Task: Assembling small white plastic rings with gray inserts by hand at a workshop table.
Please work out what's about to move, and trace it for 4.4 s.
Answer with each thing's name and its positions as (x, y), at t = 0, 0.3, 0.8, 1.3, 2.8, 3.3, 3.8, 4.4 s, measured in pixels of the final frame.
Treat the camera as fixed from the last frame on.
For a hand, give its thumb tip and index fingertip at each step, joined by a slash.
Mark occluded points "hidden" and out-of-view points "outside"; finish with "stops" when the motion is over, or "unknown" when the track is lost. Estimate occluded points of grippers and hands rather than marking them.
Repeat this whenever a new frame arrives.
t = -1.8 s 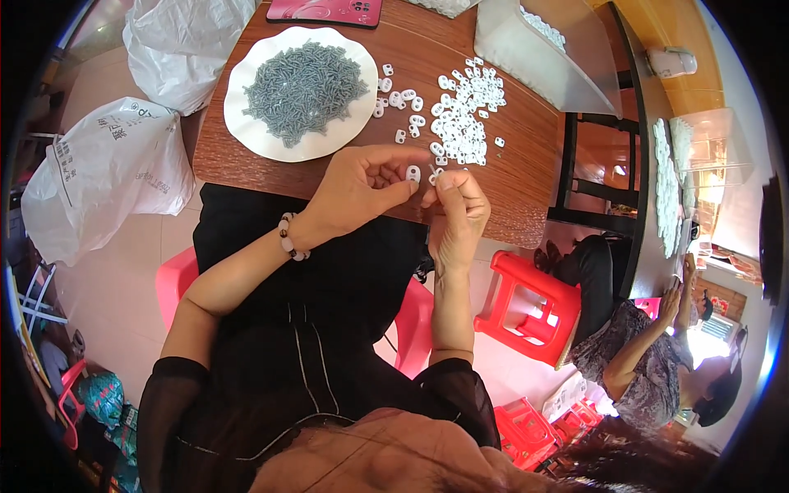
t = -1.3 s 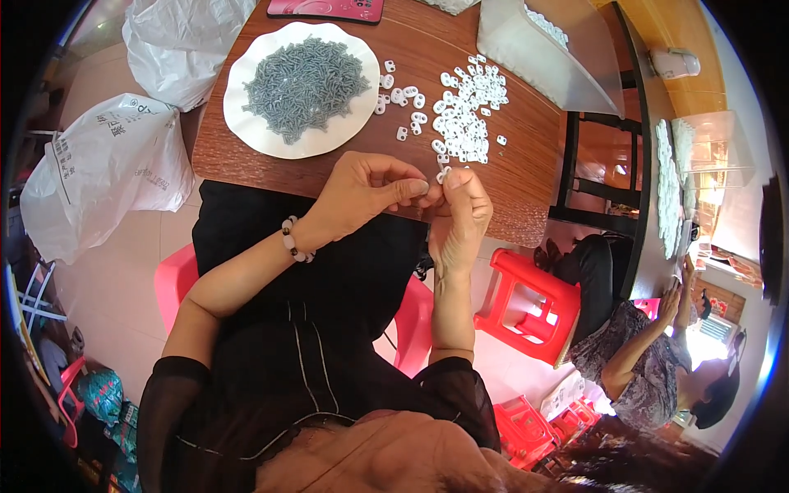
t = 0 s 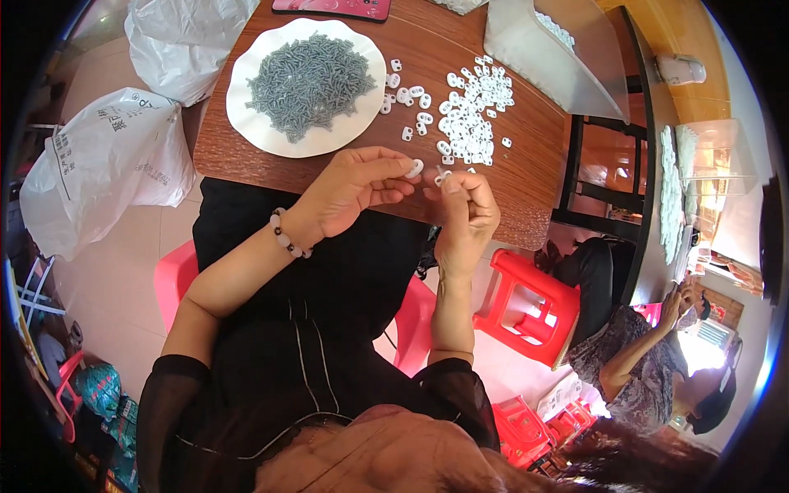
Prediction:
white plastic ring piece: (443, 177) (429, 185) (425, 187) (425, 189) (416, 192) (419, 200) stops
white oval plastic cap: (414, 168) (413, 165) (416, 169) (417, 170) (417, 181) (420, 189) stops
left hand: (406, 160)/(414, 167) (403, 161)/(410, 166) (403, 163)/(411, 167) (405, 166)/(411, 168) (406, 174)/(409, 175) (407, 178)/(411, 191) (415, 188)/(417, 203) (412, 190)/(414, 207)
right hand: (451, 178)/(443, 182) (436, 185)/(433, 193) (432, 187)/(431, 197) (432, 187)/(432, 199) (413, 190)/(422, 163) (415, 214)/(412, 171) (420, 214)/(417, 172) (419, 210)/(409, 174)

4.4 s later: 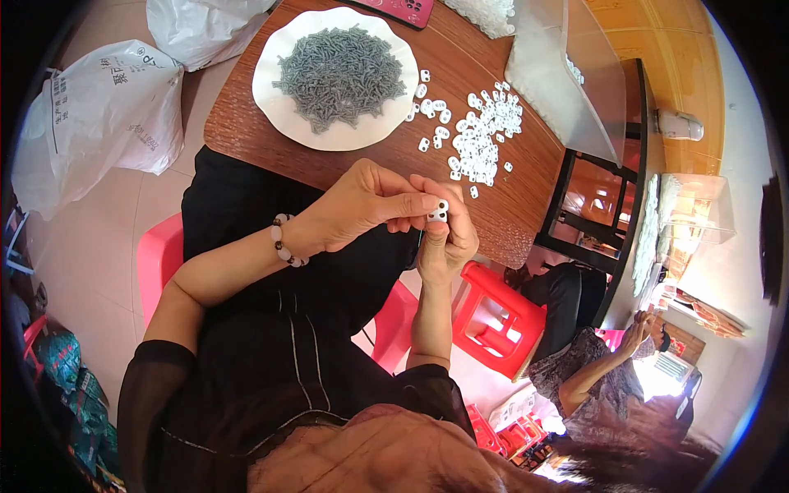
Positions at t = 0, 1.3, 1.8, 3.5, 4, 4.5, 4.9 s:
white plastic ring piece: (436, 217) hidden (444, 203) (610, 103) hidden hidden hidden
white oval plastic cap: (441, 207) (446, 217) (445, 197) (610, 102) hidden hidden hidden
left hand: (431, 202)/(428, 218) (434, 218)/(434, 225) (433, 195)/(440, 204) (413, 173)/(417, 190) (414, 175)/(417, 193) (413, 175)/(417, 192) (415, 172)/(422, 184)
right hand: (437, 223)/(426, 185) (437, 224)/(430, 196) (447, 211)/(436, 171) (610, 100)/(620, 103) (456, 142)/(457, 133) (446, 115)/(446, 97) (452, 120)/(459, 114)

